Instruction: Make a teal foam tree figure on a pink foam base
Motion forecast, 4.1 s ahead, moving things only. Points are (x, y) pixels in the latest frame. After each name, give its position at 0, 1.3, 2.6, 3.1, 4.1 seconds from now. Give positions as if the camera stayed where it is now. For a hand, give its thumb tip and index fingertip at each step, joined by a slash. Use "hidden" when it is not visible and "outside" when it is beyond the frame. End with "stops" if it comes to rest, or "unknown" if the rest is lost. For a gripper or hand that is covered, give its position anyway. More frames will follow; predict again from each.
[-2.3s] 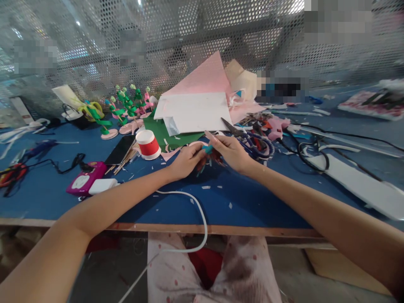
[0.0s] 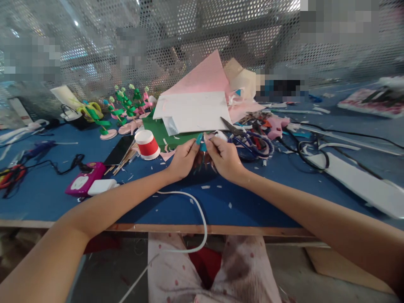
left hand: (202, 140)/(199, 154) (209, 149)/(200, 155) (209, 147)/(198, 154) (212, 151)/(204, 157) (206, 142)/(204, 153)
right hand: (203, 141)/(212, 153) (203, 156)/(208, 151) (197, 155)/(208, 153) (200, 158)/(205, 155) (207, 142)/(210, 152)

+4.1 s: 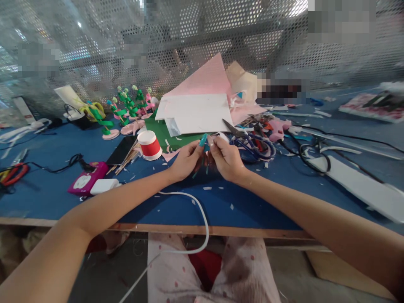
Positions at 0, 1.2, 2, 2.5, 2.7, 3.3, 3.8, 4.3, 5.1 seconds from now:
left hand: (208, 144)/(206, 154) (206, 152)/(205, 148) (203, 148)/(203, 151) (205, 150)/(204, 151) (202, 146)/(199, 154) (200, 141)/(199, 154) (201, 143)/(199, 155) (208, 152)/(207, 154) (206, 144)/(197, 148)
right hand: (209, 144)/(212, 153) (207, 149)/(213, 155) (212, 137)/(212, 151) (207, 142)/(211, 154) (208, 140)/(210, 155) (204, 142)/(211, 156) (210, 131)/(211, 158) (199, 147)/(209, 154) (237, 148)/(245, 135)

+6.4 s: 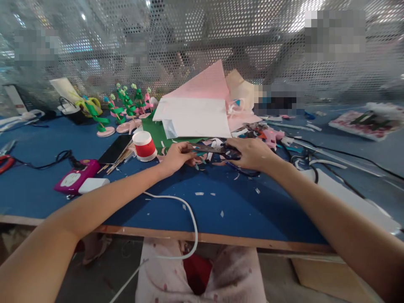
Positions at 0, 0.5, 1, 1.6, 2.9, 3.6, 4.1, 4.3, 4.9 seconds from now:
large scissors with dark blue handles: (225, 152) (224, 154) (224, 154) (228, 150) (225, 154) (236, 141) (229, 153) (229, 159) (229, 159)
left hand: (203, 153)/(196, 152) (203, 152)/(196, 153) (202, 155)/(195, 154) (202, 152)/(193, 154) (204, 155)/(194, 155) (204, 151)/(196, 157) (201, 145)/(196, 158) (200, 145)/(193, 159) (196, 142)/(192, 159)
right hand: (224, 158)/(226, 149) (223, 159)/(224, 153) (221, 160)/(226, 154) (224, 155)/(228, 149) (223, 159)/(226, 154) (228, 144)/(242, 142) (228, 155)/(235, 152) (226, 139)/(235, 147) (197, 141)/(201, 158)

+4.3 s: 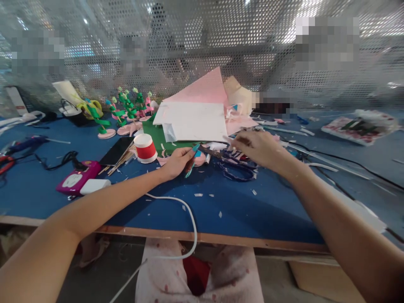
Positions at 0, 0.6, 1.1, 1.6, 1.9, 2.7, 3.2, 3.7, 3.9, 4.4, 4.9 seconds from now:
right hand: (225, 142)/(232, 150) (196, 143)/(200, 160) (196, 147)/(199, 159) (195, 146)/(198, 161) (198, 145)/(199, 161) (200, 148)/(199, 161) (207, 147)/(200, 158) (205, 148)/(197, 157) (204, 149)/(196, 157) (204, 150)/(200, 163) (199, 151)/(200, 161)

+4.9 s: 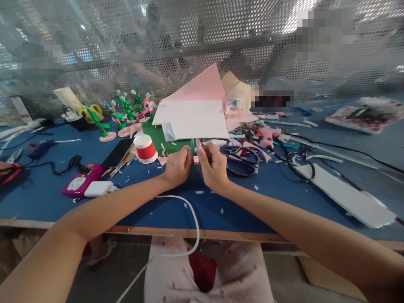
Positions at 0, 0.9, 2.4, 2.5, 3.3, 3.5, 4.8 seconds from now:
left hand: (193, 150)/(190, 160) (192, 145)/(189, 156) (192, 148)/(189, 157) (192, 149)/(189, 157) (191, 148)/(192, 153) (190, 149)/(193, 152) (196, 153)/(198, 144)
right hand: (198, 149)/(200, 159) (198, 145)/(201, 159) (197, 148)/(201, 157) (197, 148)/(201, 157) (196, 149)/(197, 159) (196, 151)/(199, 161) (209, 143)/(193, 148)

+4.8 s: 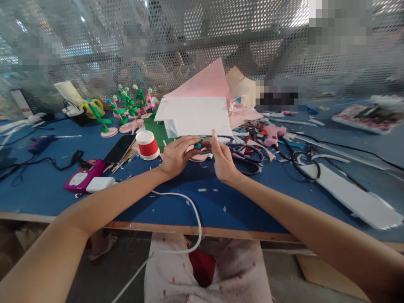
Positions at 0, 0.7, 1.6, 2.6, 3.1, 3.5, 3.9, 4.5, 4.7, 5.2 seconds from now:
large scissors with dark blue handles: (232, 156) (232, 156) (232, 156) (232, 156) (225, 152) (227, 152) (221, 149) (217, 146) (219, 145) (226, 131)
thin wooden stick: hidden hidden hidden hidden hidden hidden (125, 101) (189, 134) (189, 132) (179, 125)
left hand: (200, 150)/(201, 141) (205, 152)/(205, 137) (195, 142)/(198, 136) (130, 151)/(127, 141) (147, 143)/(141, 132) unknown
right hand: (213, 140)/(196, 145) (203, 136)/(196, 146) (196, 139)/(194, 146) (209, 137)/(208, 143) (216, 152)/(227, 145) (217, 146)/(229, 149) (242, 121)/(242, 126) (224, 163)/(225, 150) (222, 156)/(227, 154) (222, 135)/(225, 137)

